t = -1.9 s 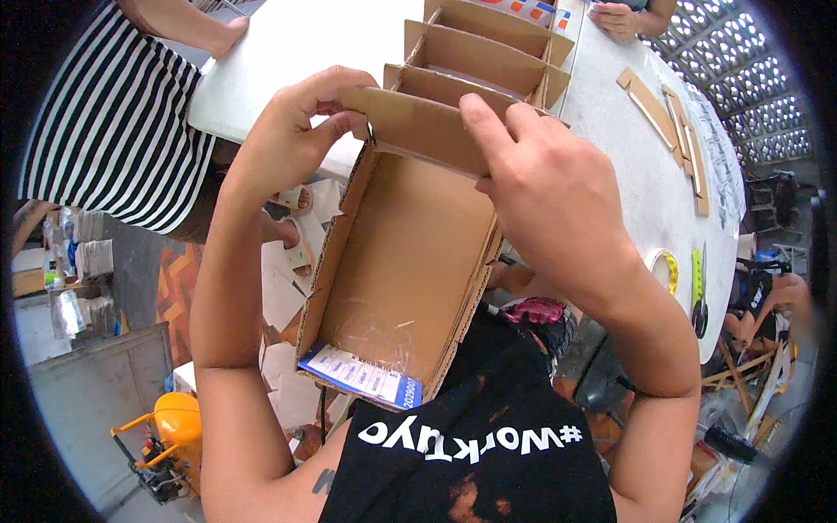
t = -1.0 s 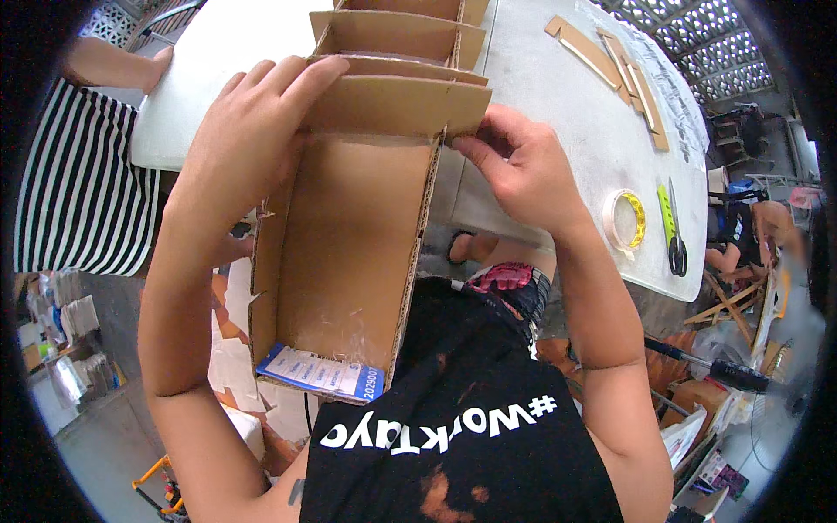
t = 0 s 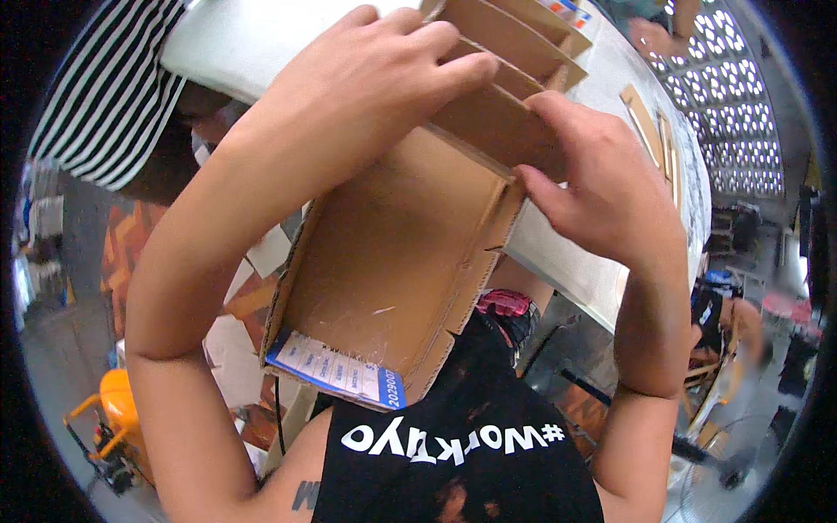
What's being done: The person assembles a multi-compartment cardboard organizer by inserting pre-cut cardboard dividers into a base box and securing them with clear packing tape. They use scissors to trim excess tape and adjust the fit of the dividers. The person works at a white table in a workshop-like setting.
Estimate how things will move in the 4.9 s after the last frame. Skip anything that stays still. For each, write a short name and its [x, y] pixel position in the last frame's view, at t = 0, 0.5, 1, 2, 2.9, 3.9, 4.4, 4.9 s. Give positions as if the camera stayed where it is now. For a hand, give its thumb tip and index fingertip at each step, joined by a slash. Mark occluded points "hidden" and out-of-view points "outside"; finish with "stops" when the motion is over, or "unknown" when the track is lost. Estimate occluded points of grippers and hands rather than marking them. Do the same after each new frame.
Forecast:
long cardboard organizer box: [425, 183] [422, 190] [429, 166] [427, 150] [456, 155] [443, 83] [464, 45] [454, 67]
slotted cardboard divider: [481, 120] [470, 123] [436, 99] [434, 106] [459, 133] hidden hidden hidden
left hand: [409, 88]/[492, 61] [427, 107]/[487, 58] [473, 257]/[479, 230] [449, 198]/[451, 150] [415, 189]/[435, 160] [428, 53]/[442, 11] [432, 62]/[437, 13] [418, 82]/[459, 32]
right hand: [534, 164]/[537, 120] [492, 137]/[512, 130] [463, 131]/[484, 121] [405, 113]/[420, 99] [525, 61]/[528, 77] [438, 84]/[435, 80] [414, 33]/[434, 2] [395, 63]/[426, 27]

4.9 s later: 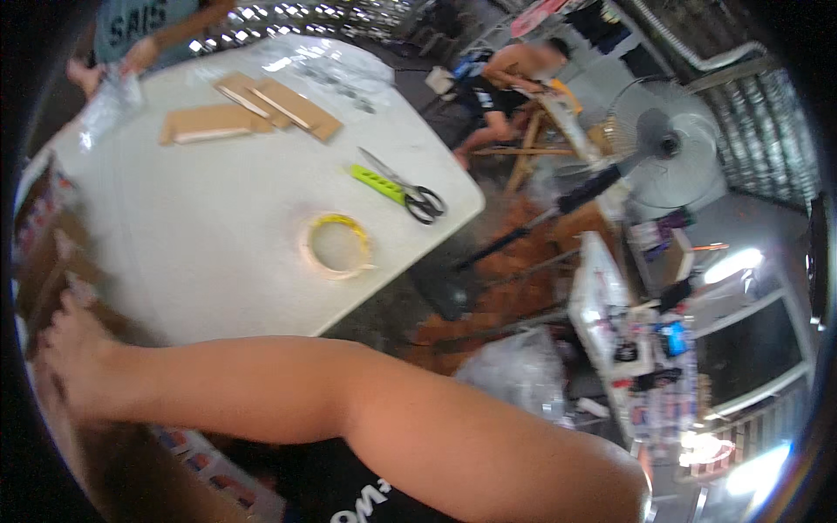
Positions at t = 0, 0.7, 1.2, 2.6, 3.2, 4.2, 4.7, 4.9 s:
long cardboard organizer box: [85, 353] [149, 447] [142, 451] [135, 440] [99, 398] [147, 423] stops
slotted cardboard divider: hidden [115, 425] [117, 438] [117, 433] [101, 419] [102, 409] stops
slotted cardboard divider: [298, 109] [298, 109] [298, 109] [298, 109] [298, 109] [302, 89] [105, 397] [100, 421]
left hand: [93, 399]/[59, 344] [169, 464]/[155, 437] [175, 498]/[145, 471] [192, 467]/[161, 444] [163, 450]/[149, 431] unknown
right hand: [81, 408]/[57, 357] [83, 382]/[74, 348] [80, 389]/[73, 356] [83, 386]/[68, 352] [63, 347]/[50, 326] [328, 98]/[344, 96] [148, 331]/[136, 296] [122, 356]/[97, 323]

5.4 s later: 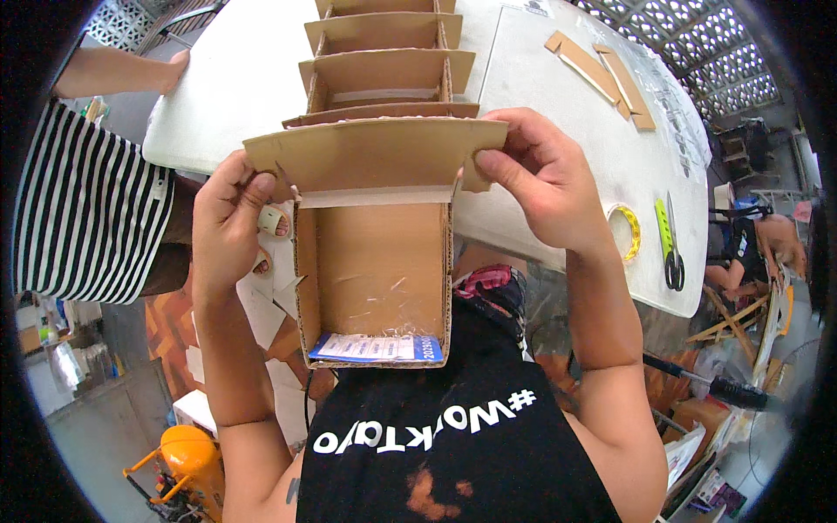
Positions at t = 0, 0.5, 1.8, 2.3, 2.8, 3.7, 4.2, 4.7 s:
long cardboard organizer box: [382, 170] [382, 170] [382, 170] [382, 170] [382, 170] [369, 176] [373, 185] [375, 167]
slotted cardboard divider: [377, 157] [371, 162] [372, 189] [372, 192] [375, 201] [365, 204] [368, 208] [372, 196]
left hand: [264, 174]/[279, 158] [269, 175]/[283, 160] [273, 202]/[280, 185] [279, 203]/[285, 190] [278, 220]/[289, 195] [285, 184]/[307, 188] [299, 186]/[307, 187] [306, 178]/[316, 182]
right hand: [481, 158]/[471, 128] [475, 165]/[469, 142] [483, 192]/[479, 181] [479, 195]/[477, 184] [483, 200]/[478, 192] [411, 109]/[406, 96] [426, 131]/[407, 96] [411, 114]/[396, 84]

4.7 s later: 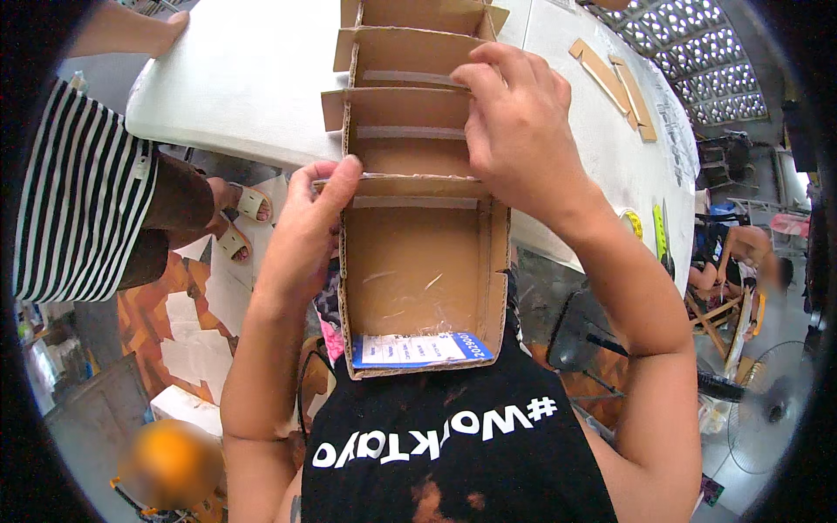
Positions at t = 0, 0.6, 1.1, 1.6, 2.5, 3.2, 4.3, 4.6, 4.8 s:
long cardboard organizer box: [418, 157] [400, 251] [437, 164] [418, 168] [422, 113] [463, 97] stops
slotted cardboard divider: [418, 188] [348, 215] [424, 179] [407, 180] [410, 152] [444, 160] stops
left hand: [348, 161]/[343, 166] [350, 195]/[358, 183] [446, 261]/[475, 218] [403, 253]/[395, 229] [403, 234]/[435, 182] [300, 287]/[301, 249] [289, 264]/[289, 249] unknown
right hand: [471, 109]/[462, 75] [449, 146]/[447, 116] [504, 128]/[505, 120] [493, 141]/[494, 130] [483, 111]/[484, 109] [538, 258]/[530, 237] [626, 134]/[643, 136] [628, 140]/[644, 140] [634, 140]/[652, 138]

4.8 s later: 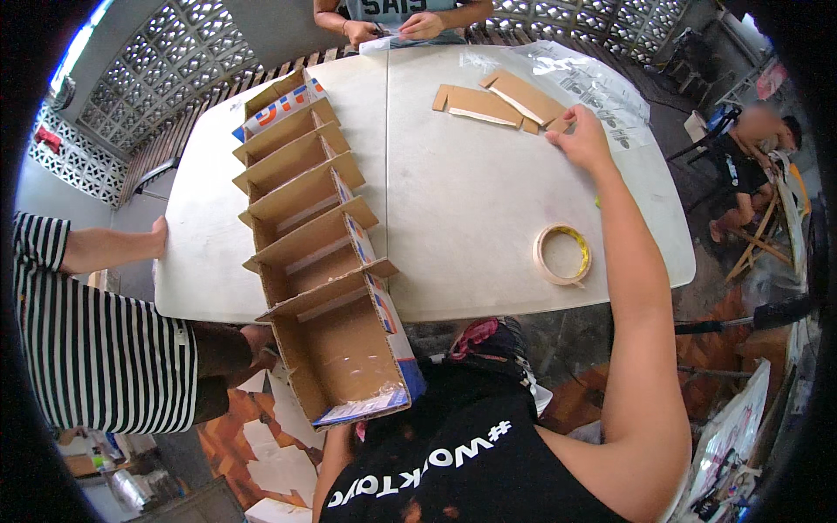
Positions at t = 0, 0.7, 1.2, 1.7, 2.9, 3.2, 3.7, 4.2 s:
slotted cardboard divider: [527, 99] [497, 109] [481, 164] [481, 164] [469, 169] [375, 236] [346, 319] [347, 314]
right hand: [551, 135]/[568, 119] [544, 159]/[563, 136] [559, 180]/[571, 169] [552, 200]/[561, 197] [540, 182]/[551, 160] [452, 225]/[460, 194] [395, 343]/[382, 265] [386, 339]/[393, 255]

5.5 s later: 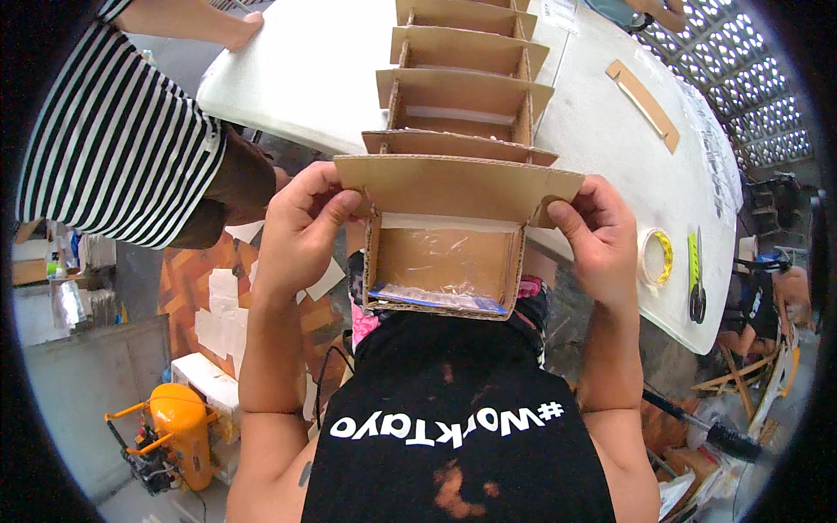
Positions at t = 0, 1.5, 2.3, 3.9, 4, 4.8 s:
long cardboard organizer box: [455, 124] [455, 124] [455, 124] [453, 217] [455, 221] [521, 163]
slotted cardboard divider: [458, 191] [460, 217] [448, 229] [474, 226] [476, 226] [523, 151]
left hand: [355, 193]/[365, 181] [308, 183]/[361, 194] [341, 194]/[366, 196] [474, 235]/[492, 237] [475, 237]/[488, 237] [566, 164]/[580, 130]
right hand: [553, 203]/[554, 193] [564, 224]/[549, 216] [546, 212]/[533, 223] [519, 275]/[540, 225] [521, 271]/[543, 221] [555, 230]/[564, 221]

